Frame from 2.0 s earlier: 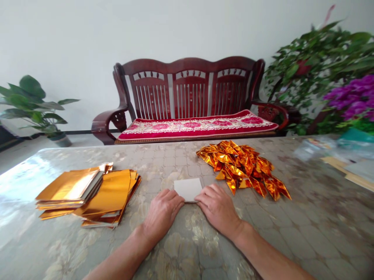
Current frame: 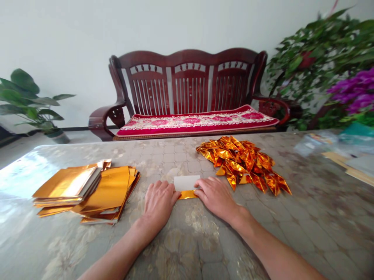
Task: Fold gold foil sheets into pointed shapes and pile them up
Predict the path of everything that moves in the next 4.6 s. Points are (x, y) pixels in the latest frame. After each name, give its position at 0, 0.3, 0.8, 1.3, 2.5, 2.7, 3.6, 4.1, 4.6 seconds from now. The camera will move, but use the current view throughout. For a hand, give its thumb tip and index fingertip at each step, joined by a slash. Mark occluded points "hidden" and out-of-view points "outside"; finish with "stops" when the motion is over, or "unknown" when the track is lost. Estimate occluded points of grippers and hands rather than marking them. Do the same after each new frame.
gold foil sheet with white backing: (187, 188) (187, 189) (188, 188) (188, 187) (187, 201) stops
left hand: (178, 191)/(172, 196) (179, 192)/(172, 195) (182, 198)/(188, 197) (178, 212)/(187, 199) (179, 198)/(187, 182) (180, 199)/(186, 177) (180, 196)/(187, 178) (177, 193)/(186, 178) (176, 193)/(187, 178)
right hand: (196, 190)/(197, 188) (196, 190)/(196, 187) (197, 189)/(197, 184) (192, 202)/(187, 199) (194, 200)/(186, 205) (195, 197)/(185, 198) (194, 197)/(185, 195) stops

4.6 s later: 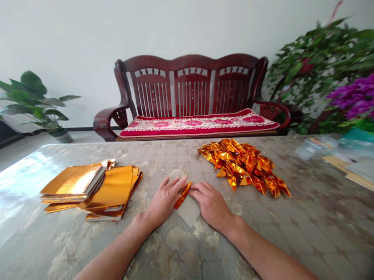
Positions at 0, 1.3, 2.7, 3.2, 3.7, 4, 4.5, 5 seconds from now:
gold foil sheet with white backing: (188, 203) (188, 195) (187, 192) stops
left hand: (178, 193)/(188, 178) (177, 206)/(186, 201) (176, 193)/(174, 195) (173, 194)/(173, 193) (174, 193)/(175, 195) (176, 193)/(176, 195) (181, 205)/(188, 197) (178, 209)/(188, 197)
right hand: (196, 196)/(188, 194) (196, 198)/(197, 198) (200, 188)/(199, 191) (199, 188)/(198, 191) (200, 188)/(198, 189) (199, 187)/(199, 191) (198, 187)/(198, 192) (191, 200)/(185, 197)

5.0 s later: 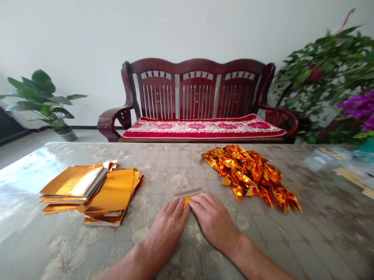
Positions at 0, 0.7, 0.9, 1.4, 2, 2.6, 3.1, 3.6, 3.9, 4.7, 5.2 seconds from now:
left hand: (179, 218)/(190, 205) (172, 219)/(183, 205) (173, 217)/(182, 206) (174, 218)/(185, 206) (181, 216)/(189, 214) (177, 211)/(189, 209) (184, 210)/(186, 211) (183, 206)/(185, 210) (170, 204)/(180, 204) stops
right hand: (194, 209)/(187, 205) (203, 212)/(193, 201) (201, 209)/(194, 202) (201, 203)/(196, 200) (193, 209)/(190, 209) (193, 207)/(194, 211) (193, 204)/(194, 209) (189, 204)/(191, 208) (189, 203)/(191, 208) (186, 199)/(190, 203) (186, 198)/(189, 202)

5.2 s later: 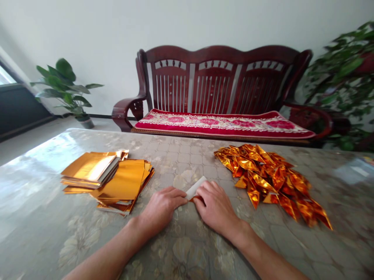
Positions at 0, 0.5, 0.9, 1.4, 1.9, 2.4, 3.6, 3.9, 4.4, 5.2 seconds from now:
left hand: (178, 202)/(189, 204) (182, 207)/(189, 205) (182, 210)/(190, 206) (181, 209)/(190, 207) (180, 209)/(189, 208) (177, 209)/(189, 207) (184, 215)/(191, 205) (185, 217)/(191, 203) (186, 221)/(191, 204) (186, 212)/(193, 203)

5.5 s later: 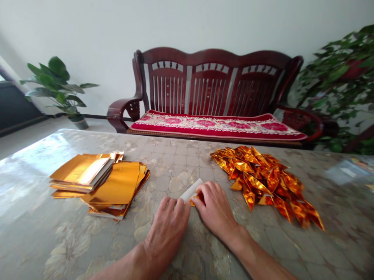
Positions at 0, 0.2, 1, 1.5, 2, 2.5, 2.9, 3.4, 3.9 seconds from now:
gold foil sheet with white backing: (191, 194) (192, 195) (192, 195) (192, 195) (196, 196) (197, 197) (199, 200) (204, 203) (202, 206)
left hand: (182, 215)/(187, 210) (182, 216)/(186, 210) (182, 215)/(187, 211) (184, 214)/(188, 213) (184, 216)/(189, 213) (192, 211)/(192, 211) (196, 211)/(200, 206) (201, 215)/(204, 211) (203, 216)/(203, 211)
right hand: (196, 196)/(198, 197) (198, 201)/(200, 200) (202, 199)/(202, 203) (198, 196)/(199, 197) (209, 194)/(207, 193) (207, 191)/(210, 190) (206, 190)/(206, 188) (207, 191)/(207, 195) (205, 191)/(204, 195)

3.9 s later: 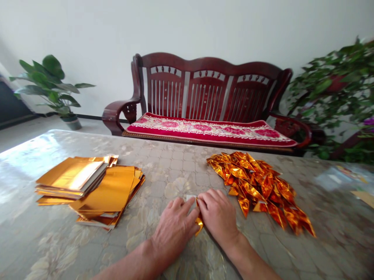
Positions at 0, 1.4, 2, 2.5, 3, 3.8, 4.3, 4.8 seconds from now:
left hand: (198, 223)/(198, 218) (196, 222)/(196, 212) (195, 223)/(196, 211) (194, 223)/(195, 210) (194, 222)/(194, 210) (194, 224)/(195, 210) stops
right hand: (201, 198)/(200, 201) (200, 202)/(197, 205) (197, 202)/(194, 203) (197, 203)/(194, 205) (196, 203)/(193, 205) (207, 203)/(203, 186) (206, 203)/(203, 205) (201, 203)/(197, 205)

